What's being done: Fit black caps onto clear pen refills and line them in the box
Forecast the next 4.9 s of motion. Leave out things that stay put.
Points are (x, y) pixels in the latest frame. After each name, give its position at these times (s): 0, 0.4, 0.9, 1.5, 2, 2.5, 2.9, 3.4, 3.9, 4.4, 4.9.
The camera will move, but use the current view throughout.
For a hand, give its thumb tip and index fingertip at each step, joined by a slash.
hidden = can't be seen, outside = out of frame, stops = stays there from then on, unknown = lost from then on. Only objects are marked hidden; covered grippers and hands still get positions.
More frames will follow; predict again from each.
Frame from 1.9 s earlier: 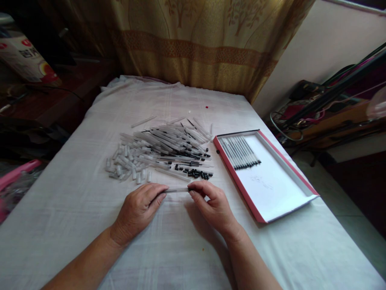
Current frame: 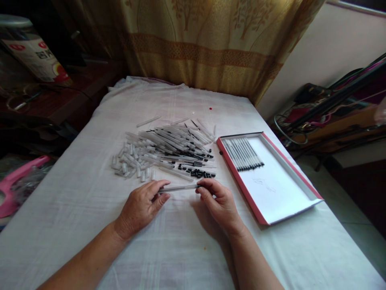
clear pen barrel: (177, 188) (176, 188) (178, 190) (177, 188) (177, 189) (177, 190) (178, 185) (186, 182) (184, 184) (183, 192) (183, 195)
clear pen cap: hidden hidden hidden hidden hidden hidden hidden (150, 175) (159, 181) (169, 192) (169, 194)
left hand: (168, 194)/(170, 185) (168, 194)/(167, 185) (167, 194)/(168, 195) (167, 192)/(165, 192) (164, 190)/(163, 189) (165, 191)/(163, 191) (160, 184)/(159, 175) (153, 178)/(153, 175) (157, 184)/(159, 180) (168, 195)/(173, 189) (167, 197)/(174, 192)
right hand: (199, 188)/(196, 187) (198, 188)/(195, 186) (200, 188)/(197, 185) (200, 187)/(198, 184) (199, 184)/(200, 199) (199, 186)/(202, 205) (194, 189)/(190, 188) (198, 186)/(194, 183) (199, 187)/(194, 185) (194, 194)/(188, 194) (192, 196)/(188, 199)

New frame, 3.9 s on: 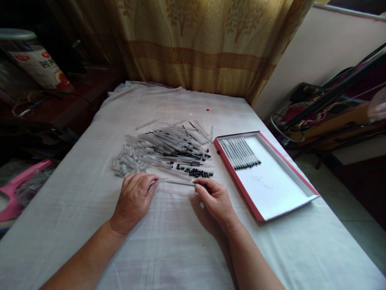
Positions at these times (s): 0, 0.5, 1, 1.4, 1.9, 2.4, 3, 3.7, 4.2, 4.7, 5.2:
clear pen barrel: (182, 183) (181, 191) (181, 193) (182, 188) (264, 142) (250, 149) hidden hidden hidden hidden hidden
clear pen cap: (158, 180) (167, 191) (167, 193) (165, 186) (255, 134) (246, 142) hidden hidden hidden hidden hidden
clear pen barrel: hidden hidden hidden hidden hidden hidden hidden (175, 156) (171, 181) (160, 177) (160, 177)
left hand: (156, 184)/(158, 180) (166, 193)/(171, 188) (166, 196)/(173, 191) (164, 188)/(168, 178) (165, 186)/(169, 181) (165, 186)/(170, 183) (165, 186)/(170, 184) (165, 188)/(171, 186) (162, 189)/(166, 180) (156, 183)/(157, 179) (156, 183)/(157, 178)
right hand: (196, 186)/(192, 184) (192, 193)/(187, 193) (190, 194)/(186, 197) (195, 190)/(187, 189) (267, 149)/(265, 147) (256, 153)/(253, 150) (243, 144)/(240, 139) (186, 149)/(184, 149) (186, 174)/(184, 177) (189, 162)/(187, 162) (193, 162)/(192, 162)

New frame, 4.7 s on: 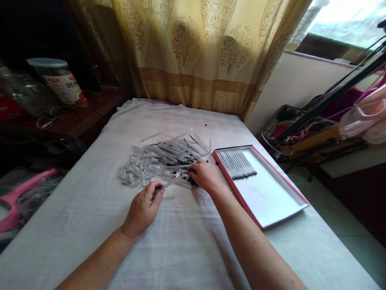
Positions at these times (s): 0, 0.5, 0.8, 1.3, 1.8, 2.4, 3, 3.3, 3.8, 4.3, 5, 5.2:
clear pen barrel: (165, 185) (165, 185) (165, 187) (168, 187) (169, 187) (174, 192) (175, 190) (176, 190) (178, 191) stops
thin ink refill: (180, 170) (183, 169) (202, 174) (203, 179) (201, 181) (177, 190) hidden hidden hidden hidden hidden hidden
small black end cap: hidden hidden hidden hidden hidden hidden (212, 183) (212, 184) (201, 186) (198, 188) stops
left hand: (162, 191)/(162, 187) (162, 191)/(162, 187) (161, 190)/(162, 186) (162, 191)/(163, 186) (163, 192)/(164, 188) (170, 196)/(170, 192) stops
right hand: (191, 171)/(189, 172) (195, 171)/(193, 172) (218, 174)/(216, 173) (222, 173)/(221, 173) (219, 174)/(216, 174) (190, 189)/(184, 183) (215, 184)/(209, 183) (213, 185)/(211, 183) (202, 189)/(199, 186) (199, 191)/(196, 189) stops

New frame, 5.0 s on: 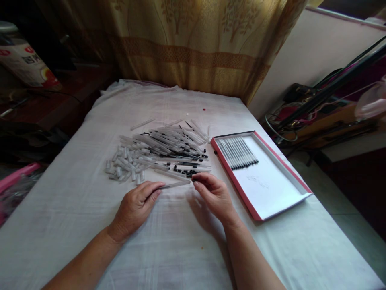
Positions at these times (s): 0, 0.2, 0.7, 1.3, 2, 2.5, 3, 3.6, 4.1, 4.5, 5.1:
left hand: (160, 192)/(165, 186) (160, 192)/(165, 185) (160, 192)/(166, 186) (160, 192)/(166, 187) (158, 189)/(157, 185) (158, 190)/(158, 184) (158, 189)/(159, 186) (158, 189)/(158, 194) (159, 190)/(159, 190) stops
right hand: (195, 183)/(191, 178) (194, 184)/(190, 180) (193, 186)/(188, 183) (192, 184)/(188, 188) (193, 182)/(191, 182) (193, 183)/(191, 180) (192, 184)/(190, 181) (191, 184)/(189, 183) stops

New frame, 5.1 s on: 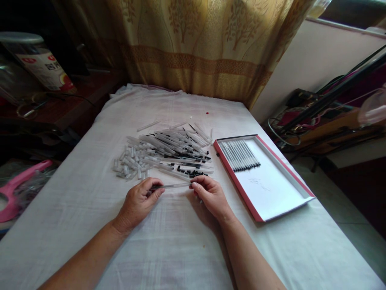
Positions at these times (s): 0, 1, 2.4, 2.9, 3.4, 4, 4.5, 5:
clear pen barrel: (171, 186) (173, 201) (196, 216) (187, 210) (187, 203) (188, 198) (232, 165) (253, 150)
clear pen cap: hidden hidden (153, 198) (167, 206) (175, 204) (174, 197) (225, 160) (248, 143)
left hand: (162, 188)/(162, 187) (165, 192)/(165, 189) (153, 190)/(158, 183) (164, 197)/(169, 190) (171, 200)/(175, 196) (171, 196)/(175, 190) (164, 183)/(158, 193) (166, 185)/(166, 183)
right hand: (192, 184)/(190, 184) (187, 190)/(187, 188) (210, 197)/(207, 190) (205, 197)/(203, 191) (196, 199)/(192, 202) (198, 197)/(193, 200) unknown

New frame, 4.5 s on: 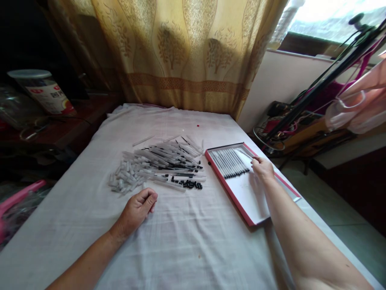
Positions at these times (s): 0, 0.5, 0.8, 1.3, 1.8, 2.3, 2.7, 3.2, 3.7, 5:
clear pen barrel: (223, 173) (242, 158) (242, 157) (245, 159) stops
clear pen cap: (215, 168) (237, 151) stops
clear pen barrel: hidden hidden hidden hidden (173, 173) (166, 198) (162, 194) (162, 194) (163, 193) (165, 192)
thin ink refill: hidden hidden hidden hidden hidden hidden hidden (188, 172) (188, 172) (192, 183)
left hand: (159, 193)/(153, 205) (161, 196)/(161, 195) (161, 197)/(162, 195) (161, 198)/(163, 198) (159, 199)/(163, 199) (158, 202)/(163, 194) (155, 200)/(157, 194) (155, 199)/(159, 193) stops

